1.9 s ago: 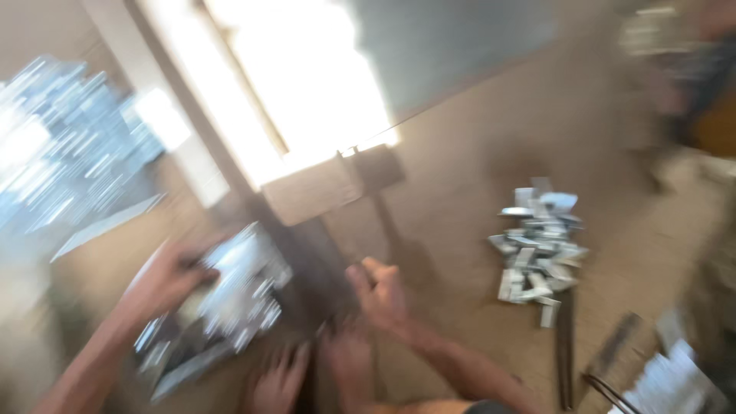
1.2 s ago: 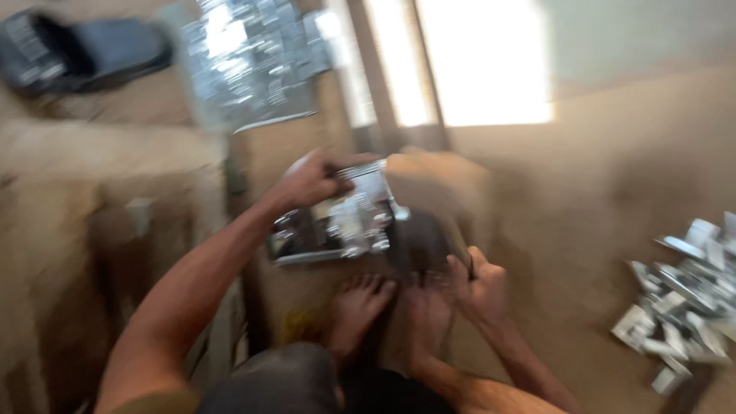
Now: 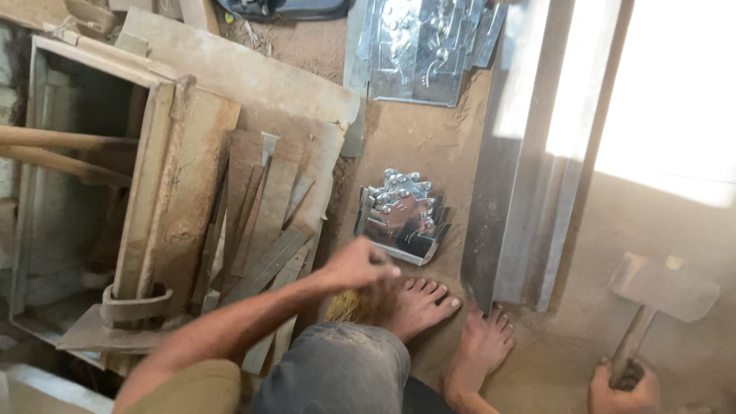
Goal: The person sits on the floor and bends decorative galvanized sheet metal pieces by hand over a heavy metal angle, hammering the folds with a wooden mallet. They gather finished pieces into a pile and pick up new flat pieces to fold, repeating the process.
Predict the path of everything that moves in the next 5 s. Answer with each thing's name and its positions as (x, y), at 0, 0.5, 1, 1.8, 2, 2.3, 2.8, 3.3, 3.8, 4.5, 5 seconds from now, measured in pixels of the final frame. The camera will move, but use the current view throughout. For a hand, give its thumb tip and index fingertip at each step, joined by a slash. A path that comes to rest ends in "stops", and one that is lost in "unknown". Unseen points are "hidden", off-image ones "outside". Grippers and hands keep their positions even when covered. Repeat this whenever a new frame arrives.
wooden mallet: (658, 301) (655, 304) (657, 307) (691, 308) (691, 308) (691, 308) (691, 308) (662, 307) (660, 271) outside outside
bunch of embossed metal sheets: (416, 48) (416, 48) (430, 45) (585, 246) (570, 256) (565, 264) (613, 263) (452, 150) (470, 161) stops
left hand: (394, 252)/(393, 255) (419, 79)/outside (407, 58)/(412, 15) (541, 233)/(612, 166) (549, 244)/(632, 172) (535, 253)/(599, 186) (535, 358)/(554, 317) (462, 182)/(464, 170) (472, 187)/(480, 178) (479, 191)/(485, 181) (480, 189)/(483, 182)
right hand: (601, 356)/(624, 366) (590, 362)/(622, 370) (591, 368)/(624, 379) (545, 291)/(570, 273) (553, 293)/(558, 287) (558, 287)/(565, 282) (606, 307)/(608, 293) (602, 341)/(652, 345) (591, 346)/(591, 330) (711, 401)/(676, 371) (688, 369)/(662, 348)

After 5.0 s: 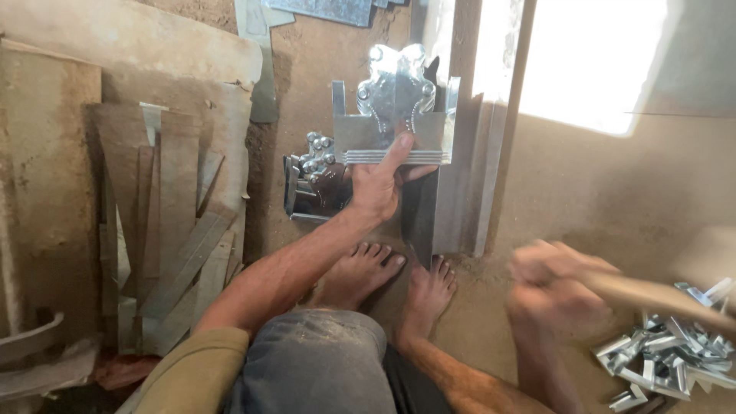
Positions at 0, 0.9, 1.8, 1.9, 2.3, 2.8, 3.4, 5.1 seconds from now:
wooden mallet: (679, 301) (661, 173) (684, 263) (691, 402) (676, 235) (684, 353) (565, 183) (553, 236)
bunch of embossed metal sheets: (394, 112) (399, 110) (398, 171) (399, 173) (398, 173) (399, 172) (402, 170) (335, 190)
left hand: (405, 141)/(409, 132) (410, 138)/(411, 124) (399, 148)/(434, 126) (398, 149)/(435, 128) (399, 150)/(433, 129) (397, 151)/(430, 129) (402, 147)/(430, 124) outside
right hand: (593, 289)/(573, 273) (552, 249)/(532, 266) (604, 314)/(575, 293) (635, 376)/(602, 327) (551, 298)/(539, 287) (598, 312)/(577, 288) (507, 256)/(499, 275) (518, 299)/(539, 306)

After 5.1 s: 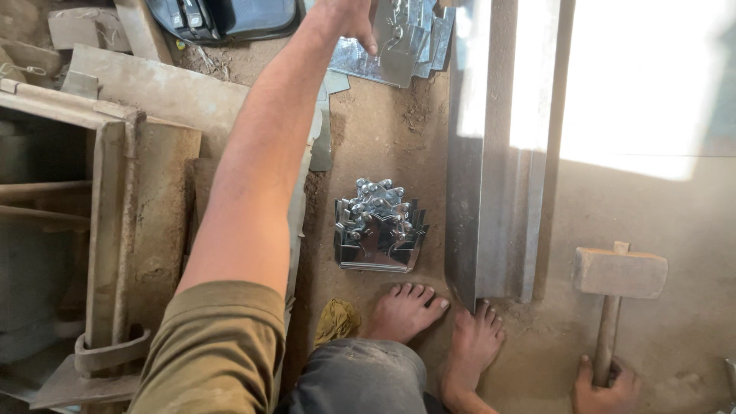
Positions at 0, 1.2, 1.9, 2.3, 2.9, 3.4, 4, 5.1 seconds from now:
wooden mallet: (618, 285) (617, 285) (624, 287) (624, 287) (624, 287) (624, 287) (625, 281) (703, 186)
bunch of embossed metal sheets: (393, 34) (394, 34) (548, 240) (539, 257) (558, 247) (517, 213) (419, 151) (441, 156)
left hand: (382, 58)/(377, 12) (372, 32)/(372, 12) (515, 246)/(593, 169) (513, 255)/(581, 177) (524, 273)/(525, 245) (494, 241)/(499, 241) (438, 176)/(435, 164) (451, 183)/(452, 170)
right hand: (582, 356)/(608, 367) (589, 350)/(619, 358) (529, 287)/(550, 269) (530, 287)/(541, 278) (547, 272)/(546, 268) (522, 274)/(504, 268) (598, 350)/(619, 345) (610, 281)/(596, 283)

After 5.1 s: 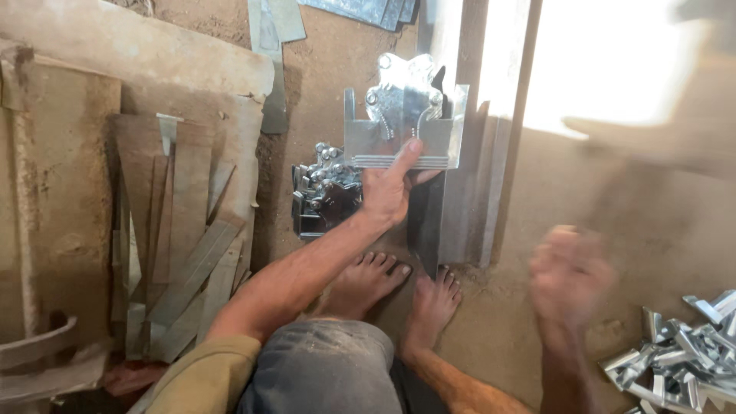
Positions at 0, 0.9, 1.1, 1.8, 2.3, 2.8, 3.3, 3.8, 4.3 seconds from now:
wooden mallet: (650, 155) (508, 141) (661, 172) (571, 180) (665, 244) (657, 381) (567, 228) (566, 224) (561, 250)
bunch of embossed metal sheets: (405, 118) (403, 117) (414, 112) (400, 193) (401, 193) (400, 193) (365, 185) (338, 206) (338, 206)
left hand: (414, 148)/(415, 134) (414, 145)/(417, 139) (421, 145)/(418, 135) (405, 175)/(439, 152) (404, 173)/(441, 152) (403, 175)/(436, 154) (335, 209)/(336, 190) (334, 243)/(338, 251) unknown
right hand: (560, 245)/(547, 247) (513, 234)/(515, 248) (562, 258)/(546, 267) (536, 279)/(522, 283) (578, 309)/(556, 308) (565, 325)/(536, 309) (522, 297)/(541, 301) (521, 286)/(542, 296) (530, 318)/(549, 323)

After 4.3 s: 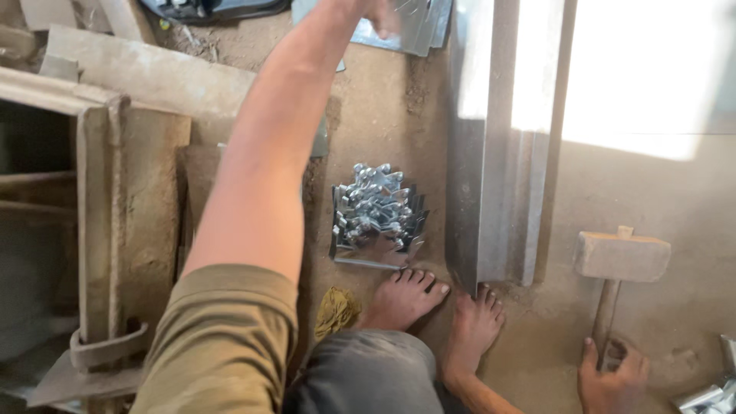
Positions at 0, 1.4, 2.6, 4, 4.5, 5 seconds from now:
wooden mallet: (620, 268) (637, 277) (637, 277) (567, 159) (595, 154) outside
bunch of embossed metal sheets: hidden (541, 230) (594, 210) (438, 130) stops
right hand: (588, 343)/(612, 350) (538, 256)/(541, 250) (577, 252)/(564, 243) (552, 250)/(530, 253) (578, 249)/(577, 256) (628, 245)/(607, 263)

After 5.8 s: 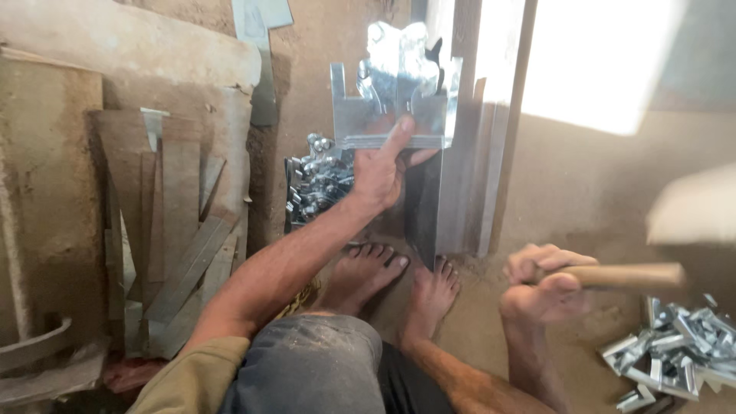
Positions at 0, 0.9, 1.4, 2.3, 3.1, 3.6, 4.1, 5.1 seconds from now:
wooden mallet: (684, 241) (503, 140) (496, 164) (581, 179) (530, 267) stops
bunch of embossed metal sheets: (394, 94) (400, 158) (396, 161) (407, 156) (334, 205) (345, 187) (347, 64) (347, 64)
pile of folded metal pieces: (320, 184) (320, 184) (320, 184) (320, 184) (333, 192) (343, 177) (348, 56) (348, 56)
left hand: (406, 124)/(412, 115) (404, 137)/(437, 112) (404, 137)/(437, 113) (399, 127)/(421, 105) (337, 230)/(332, 224) (339, 210)/(334, 198) (349, 142)/(355, 153) (360, 150)/(344, 149)
right hand: (528, 249)/(523, 247) (498, 232)/(480, 248) (510, 249)/(510, 259) (523, 254)/(517, 267) (326, 136)/(335, 117) (326, 125)/(348, 112) outside (528, 299)/(554, 265)

